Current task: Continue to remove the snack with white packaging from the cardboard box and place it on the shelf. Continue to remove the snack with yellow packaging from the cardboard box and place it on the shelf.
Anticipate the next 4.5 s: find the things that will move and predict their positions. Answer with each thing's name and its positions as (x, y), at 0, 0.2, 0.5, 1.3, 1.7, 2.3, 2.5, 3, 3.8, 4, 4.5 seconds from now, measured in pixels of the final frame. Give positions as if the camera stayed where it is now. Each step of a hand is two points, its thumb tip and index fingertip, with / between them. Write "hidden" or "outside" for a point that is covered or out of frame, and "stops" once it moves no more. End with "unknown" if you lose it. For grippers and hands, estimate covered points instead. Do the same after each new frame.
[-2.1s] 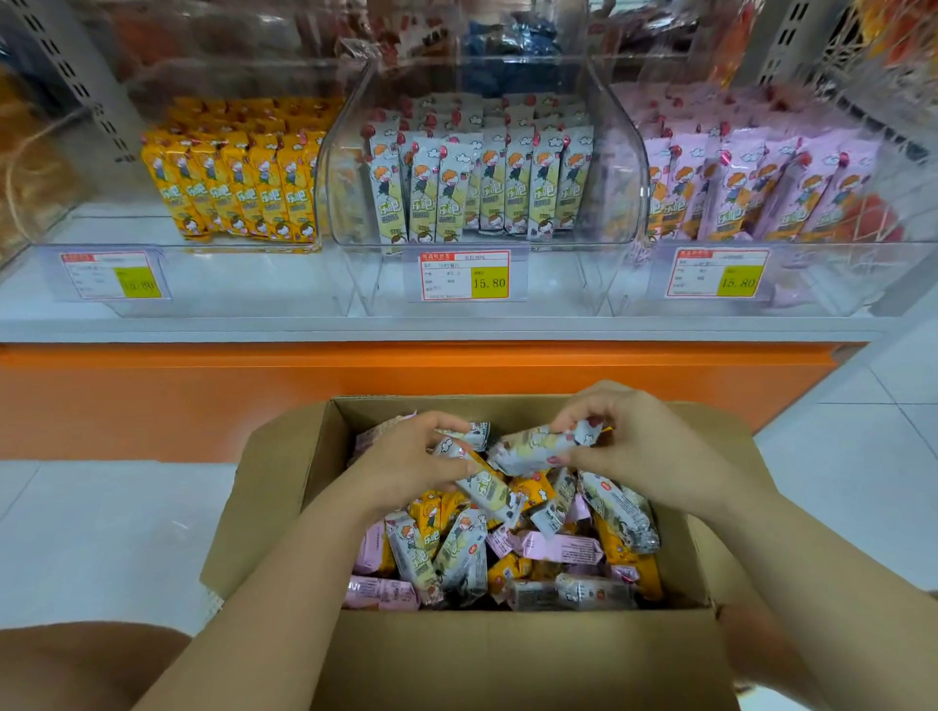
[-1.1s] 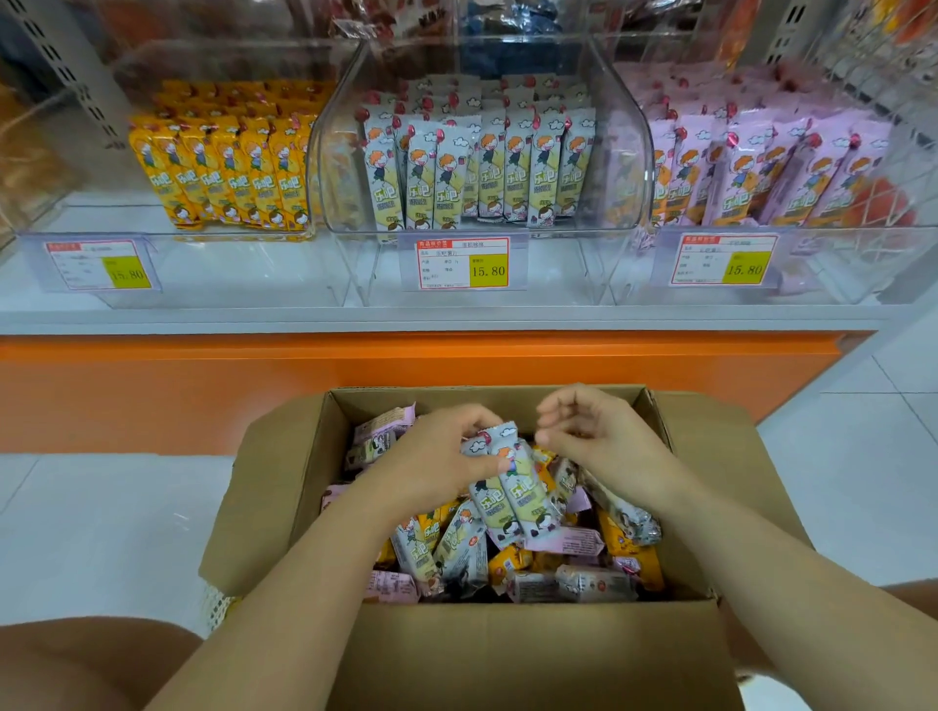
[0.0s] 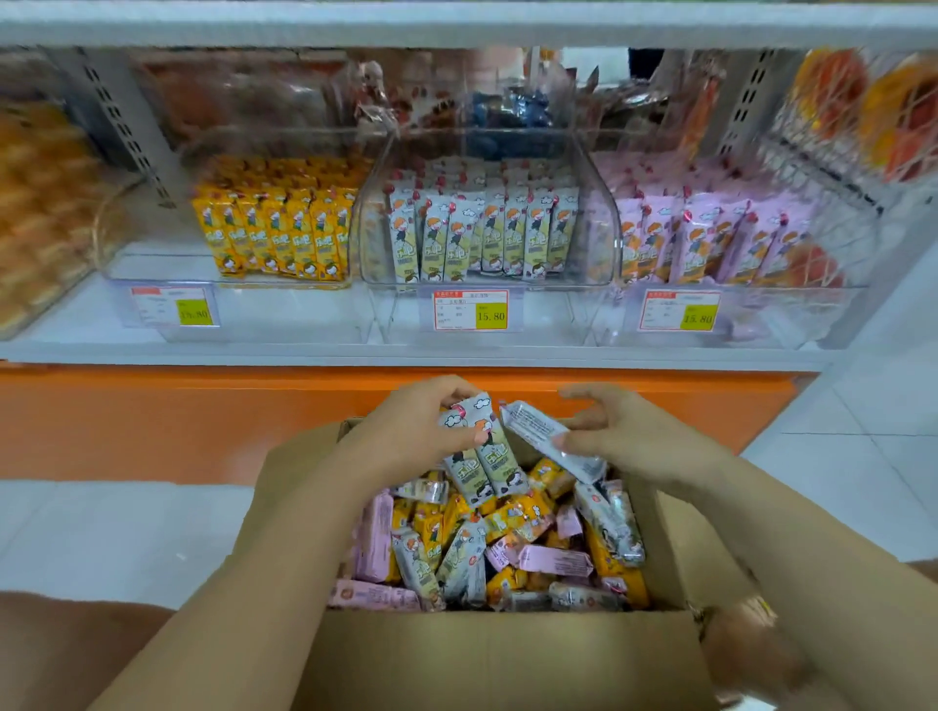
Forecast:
first bunch of white snack packets: (506, 447) (515, 367) (530, 207) (506, 253) (502, 251) (525, 235) (519, 235) (505, 232) stops
left hand: (489, 431)/(487, 395) (505, 348)/(497, 297) (524, 191)/(527, 151) (510, 222)/(512, 196) (497, 232)/(502, 170) (534, 199)/(539, 172) (595, 207)/(604, 195) (595, 382)/(612, 379) (474, 532)/(479, 500) (478, 523)/(483, 501) (462, 503)/(469, 465)
right hand: (548, 437)/(549, 389) (537, 375)/(541, 306) (551, 216)/(568, 163) (542, 232)/(551, 214) (535, 236)/(546, 207) (552, 208)/(543, 159) (630, 224)/(618, 184) (640, 415)/(631, 382) (575, 522)/(561, 481) (526, 517)/(526, 463) (520, 491)/(529, 459)

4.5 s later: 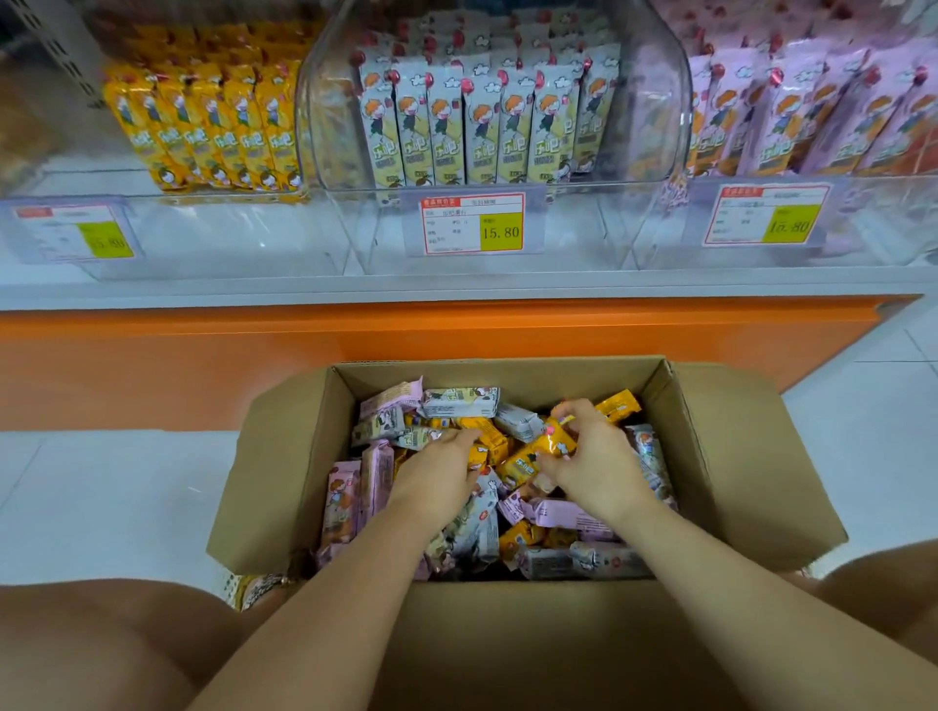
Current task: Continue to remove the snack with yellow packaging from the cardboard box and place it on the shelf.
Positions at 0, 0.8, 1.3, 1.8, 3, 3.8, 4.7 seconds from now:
bunch of yellow snack packets: (531, 454) (460, 398) (371, 374) (374, 380) (41, 37) (291, 152) (287, 141)
left hand: (472, 460)/(478, 418) (459, 400)/(476, 349) (373, 372)/(375, 327) (371, 370)/(375, 310) outside (282, 134)/(286, 87) (277, 132)/(253, 62)
right hand: (538, 450)/(548, 413) (457, 378)/(472, 331) (461, 400)/(461, 381) (481, 450)/(475, 453) (23, 22)/outside (289, 73)/(266, 67) (256, 56)/(263, 59)

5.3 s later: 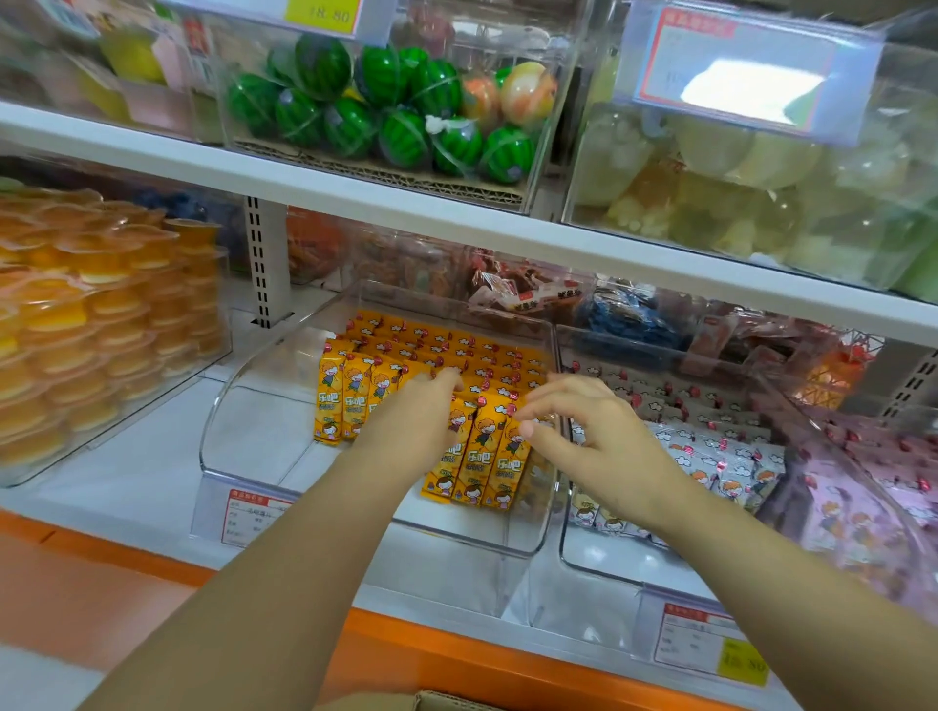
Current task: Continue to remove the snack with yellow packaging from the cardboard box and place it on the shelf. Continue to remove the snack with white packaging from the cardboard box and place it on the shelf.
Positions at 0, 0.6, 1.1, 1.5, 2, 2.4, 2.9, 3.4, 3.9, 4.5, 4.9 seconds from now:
left hand: (455, 433)/(459, 380) (464, 467)/(460, 415) (469, 438)/(447, 393) (468, 446)/(449, 394) (478, 428)/(460, 385) (630, 607)/(648, 587) outside outside outside outside outside
right hand: (518, 418)/(504, 416) (539, 453)/(523, 438) (532, 447)/(525, 395) (532, 449)/(523, 395) (539, 460)/(537, 396) (689, 684)/(659, 621) outside outside outside outside outside

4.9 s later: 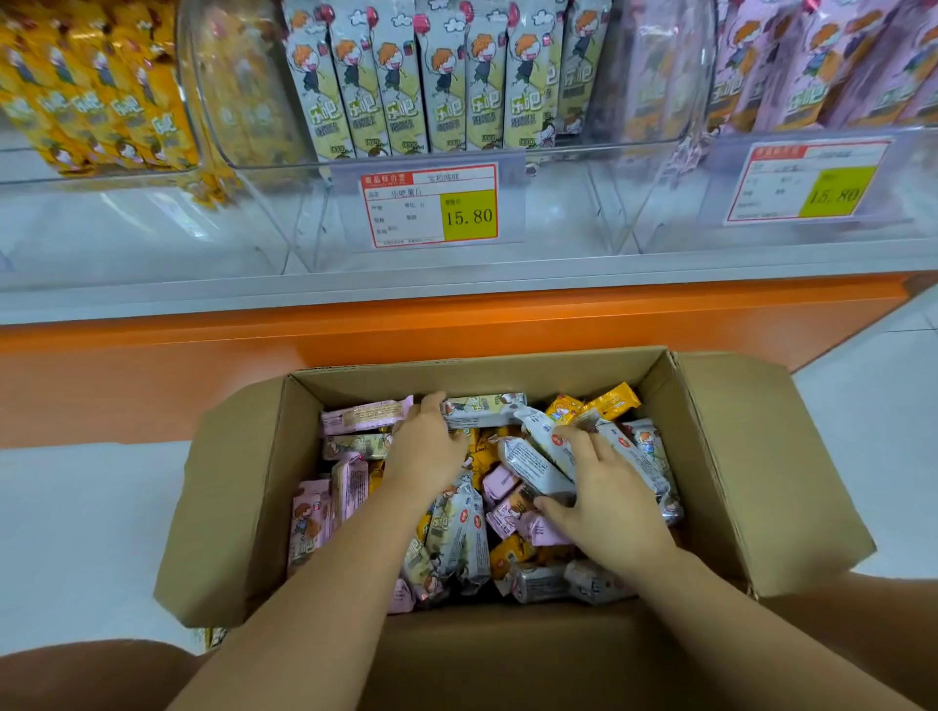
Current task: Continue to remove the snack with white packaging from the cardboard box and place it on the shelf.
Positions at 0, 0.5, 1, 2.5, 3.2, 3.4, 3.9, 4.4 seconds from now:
second bunch of white snack packets: (532, 447) (533, 445) (542, 449) (494, 473) (518, 466) (529, 470) (547, 480) (745, 362)
left hand: (458, 429)/(436, 386) (477, 409)/(469, 403) (501, 406)/(486, 393) (490, 466)/(475, 414) (511, 446)/(493, 395) (515, 461)/(517, 410) (539, 463)/(546, 422) (760, 346)/(726, 265)
right hand: (530, 489)/(549, 418) (531, 486)/(556, 408) (538, 487)/(553, 416) (488, 454)/(499, 426) (504, 427)/(512, 419) (520, 439)/(530, 403) (548, 471)/(539, 440) (767, 360)/(737, 238)

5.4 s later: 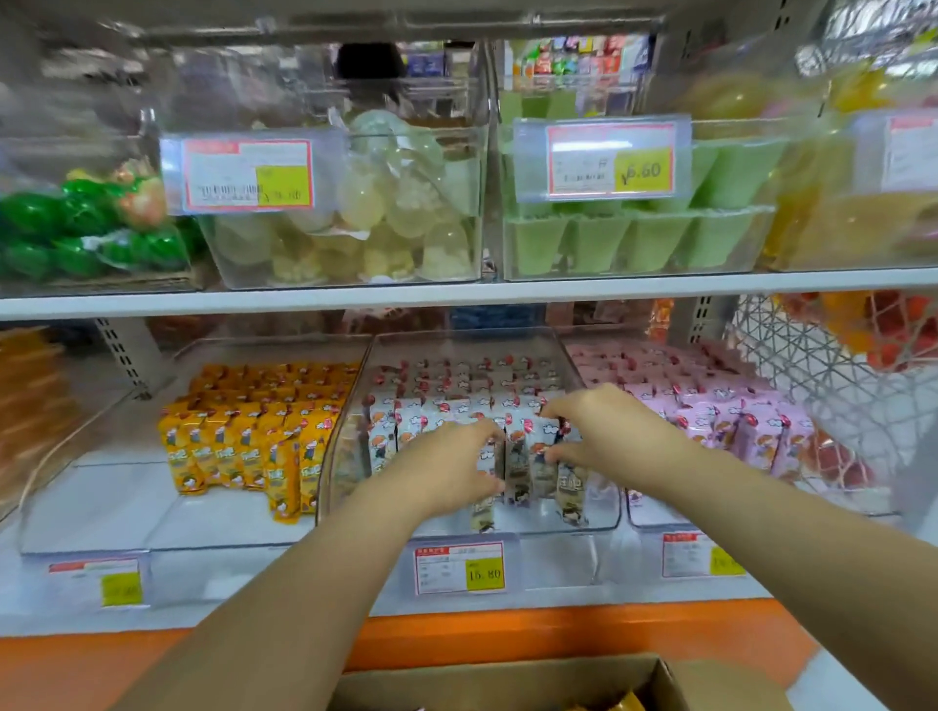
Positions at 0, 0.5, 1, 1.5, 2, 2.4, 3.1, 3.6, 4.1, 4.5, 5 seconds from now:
left hand: (503, 480)/(503, 432) (493, 452)/(509, 392) (518, 452)/(505, 403) (535, 441)/(524, 412) (532, 441)/(527, 421) (531, 442)/(522, 423) (539, 428)/(532, 412) (542, 428)/(545, 397) (538, 479)/(534, 403) (539, 475)/(537, 391) (521, 483)/(521, 398)
right hand: (540, 446)/(534, 405) (538, 460)/(524, 419) (536, 444)/(523, 407) (534, 452)/(539, 408) (550, 444)/(559, 417) (550, 418)/(554, 392) (557, 409)/(553, 377) (558, 426)/(557, 397) (560, 409)/(563, 410) (582, 448)/(548, 448) (571, 439)/(533, 427)

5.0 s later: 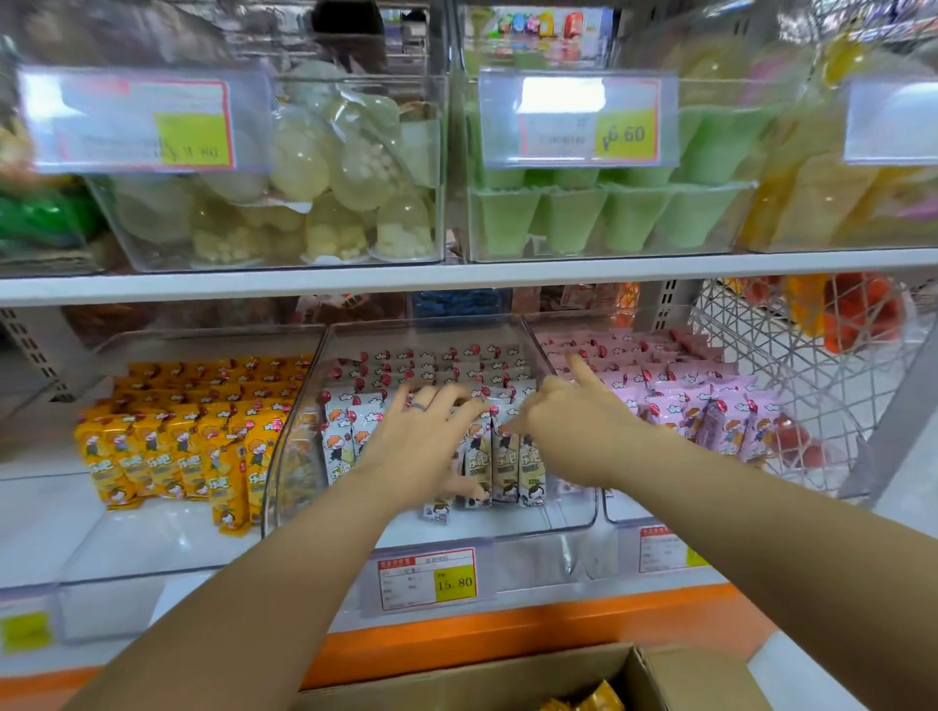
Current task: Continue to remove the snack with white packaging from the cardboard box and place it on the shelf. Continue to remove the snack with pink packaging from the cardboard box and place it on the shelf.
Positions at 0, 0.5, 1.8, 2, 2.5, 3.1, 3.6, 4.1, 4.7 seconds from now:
bunch of pink snack packets: hidden hidden outside outside outside outside outside outside (753, 562)
left hand: (491, 481)/(490, 390) (478, 477)/(478, 436) (514, 581)/(532, 574) outside outside outside outside outside/(463, 648) (701, 509)/(674, 464)
right hand: (543, 433)/(502, 421) (596, 471)/(568, 443) (621, 680)/(591, 650) outside outside outside outside outside/(611, 693) (721, 567)/(756, 538)

